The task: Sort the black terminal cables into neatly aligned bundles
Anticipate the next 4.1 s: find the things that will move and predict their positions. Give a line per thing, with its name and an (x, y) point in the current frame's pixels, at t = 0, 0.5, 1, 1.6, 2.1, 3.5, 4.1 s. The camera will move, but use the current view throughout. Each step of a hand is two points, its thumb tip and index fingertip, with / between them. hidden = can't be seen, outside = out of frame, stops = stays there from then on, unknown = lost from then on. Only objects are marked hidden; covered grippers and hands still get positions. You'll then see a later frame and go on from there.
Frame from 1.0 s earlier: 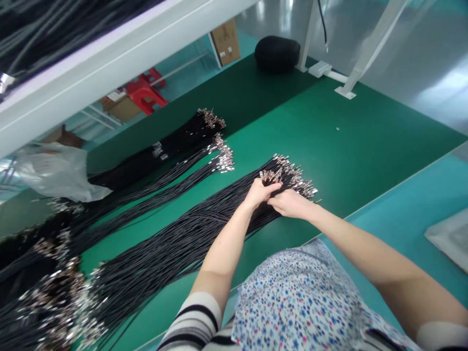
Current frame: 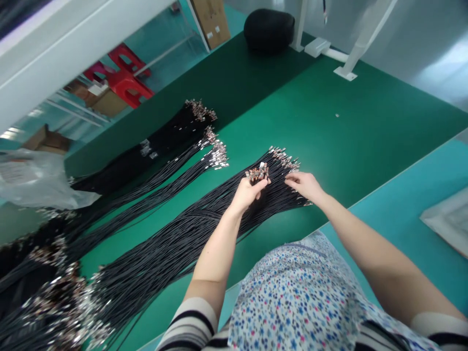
bunch of black cables with metal terminals: (256, 178) (243, 175) (281, 185) (266, 176) (239, 169) (269, 177) (254, 166)
left hand: (268, 178)/(268, 180) (260, 176)/(258, 178) (289, 194)/(287, 192) (283, 179)/(277, 185) (255, 170)/(257, 177) (282, 184)/(277, 187) (266, 168)/(263, 174)
right hand: (284, 182)/(283, 184) (288, 181)/(287, 183) (287, 187)/(288, 187) (266, 169)/(263, 159) (280, 174)/(278, 175) (269, 169)/(264, 171) (289, 191)/(289, 193)

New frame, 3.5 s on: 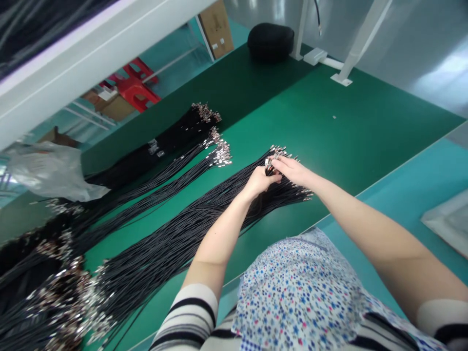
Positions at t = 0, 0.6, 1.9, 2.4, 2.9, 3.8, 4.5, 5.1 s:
bunch of black cables with metal terminals: (271, 170) (257, 159) (258, 163) (248, 160) (247, 158) (271, 166) (244, 153) (253, 154)
left hand: (283, 176)/(279, 179) (268, 161)/(265, 166) (272, 168)/(271, 174) (263, 159)/(257, 167) (261, 157)/(257, 165) (283, 169)/(281, 172) (259, 150)/(250, 159) (266, 155)/(263, 165)
right hand: (271, 161)/(266, 164) (289, 185)/(290, 188) (300, 174)/(296, 174) (290, 178)/(291, 179) (282, 173)/(285, 176) (282, 156)/(275, 156) (287, 166)/(286, 167) (291, 164)/(293, 167)

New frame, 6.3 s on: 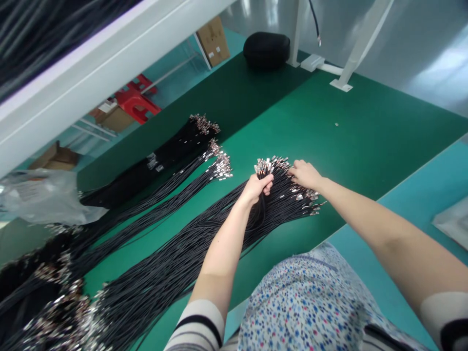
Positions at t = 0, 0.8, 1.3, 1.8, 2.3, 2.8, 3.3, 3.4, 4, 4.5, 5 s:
bunch of black cables with metal terminals: (263, 173) (268, 184) (268, 185) (270, 184) (250, 174) (254, 173) (253, 177) (254, 178) (255, 177) (256, 180) (257, 173)
left hand: (277, 174)/(271, 180) (280, 186)/(281, 186) (283, 190)/(281, 192) (282, 188)/(281, 187) (266, 175)/(263, 183) (268, 174)/(265, 182) (269, 179)/(268, 187) (270, 179)/(268, 188) (269, 178)/(267, 182) (272, 184)/(271, 182) (271, 176)/(266, 183)
right hand: (292, 178)/(290, 174) (282, 184)/(281, 185) (284, 181)/(283, 179) (286, 185)/(287, 190) (295, 177)/(292, 179) (290, 183)/(291, 185) (289, 178)/(289, 183) (291, 181)/(291, 185) (281, 179)/(283, 181) (270, 183)/(268, 188) (293, 174)/(288, 174)

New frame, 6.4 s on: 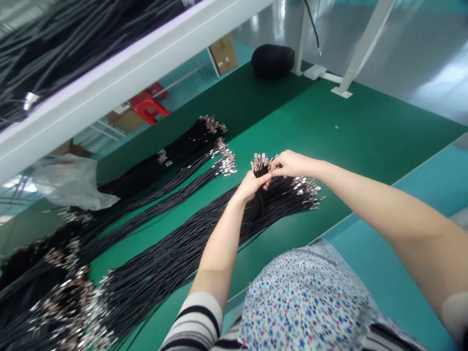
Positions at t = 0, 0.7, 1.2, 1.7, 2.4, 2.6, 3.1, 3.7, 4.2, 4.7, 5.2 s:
bunch of black cables with metal terminals: (260, 169) (256, 164) (257, 164) (259, 173) (261, 168) (264, 169) (284, 176) (290, 176) (288, 176) (274, 178) (276, 178)
left hand: (274, 174)/(270, 178) (270, 166)/(266, 172) (270, 165)/(267, 170) (273, 176)/(273, 175) (276, 173)/(270, 180) (277, 174)/(272, 181) (293, 183)/(293, 183) (287, 181)/(288, 177) (285, 180)/(286, 179) (289, 185)/(290, 183) (290, 184)/(287, 183)

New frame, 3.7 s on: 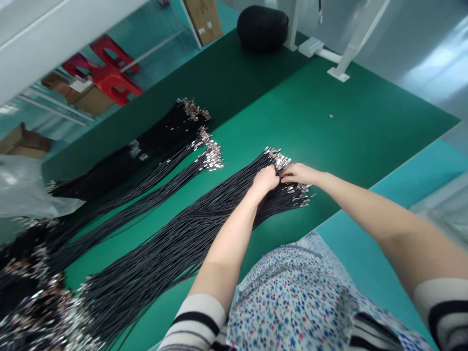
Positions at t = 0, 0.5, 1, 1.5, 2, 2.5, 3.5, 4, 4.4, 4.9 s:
bunch of black cables with metal terminals: (280, 173) (278, 173) (263, 181) (265, 180) (262, 180) (258, 170) (247, 169) (259, 177) (263, 175) (255, 173)
left hand: (277, 179)/(278, 174) (274, 178)/(276, 177) (279, 189)/(280, 186) (280, 188)/(277, 185) (280, 190)/(274, 189) (275, 180)/(265, 182) (265, 179)/(261, 182) (272, 190)/(272, 184) (274, 186)/(274, 188) (269, 181)/(268, 172)
right hand: (282, 182)/(279, 179) (287, 179)/(292, 182) (275, 193)/(273, 195) (280, 176)/(277, 171) (278, 172)/(272, 178) (281, 166)/(277, 166) (278, 179)/(280, 181) (275, 180)/(280, 179) (281, 172)/(279, 174) (274, 170)/(270, 166)

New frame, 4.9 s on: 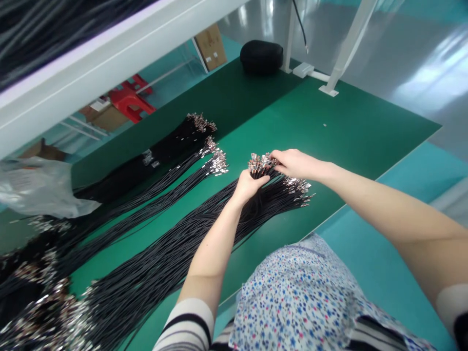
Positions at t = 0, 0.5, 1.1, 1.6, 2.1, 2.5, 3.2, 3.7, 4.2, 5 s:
bunch of black cables with metal terminals: (257, 172) (263, 169) (258, 169) (252, 170) (248, 169) (246, 164) (263, 168) (261, 166) (255, 162) (246, 160)
left hand: (270, 177)/(269, 170) (275, 177)/(270, 179) (273, 174)/(268, 178) (267, 176)/(265, 168) (263, 174)/(258, 179) (261, 168)/(258, 172) (270, 179)/(272, 174) (268, 173)/(267, 172) (263, 170)/(262, 170) (258, 167)/(257, 163)
right hand: (274, 168)/(271, 165) (282, 172)/(271, 167) (285, 183)/(287, 186) (271, 170)/(271, 176) (280, 174)/(275, 175) (279, 174)/(278, 174) (274, 173)/(274, 173) (270, 174)/(266, 167) (266, 163)/(263, 160) (274, 167)/(274, 168)

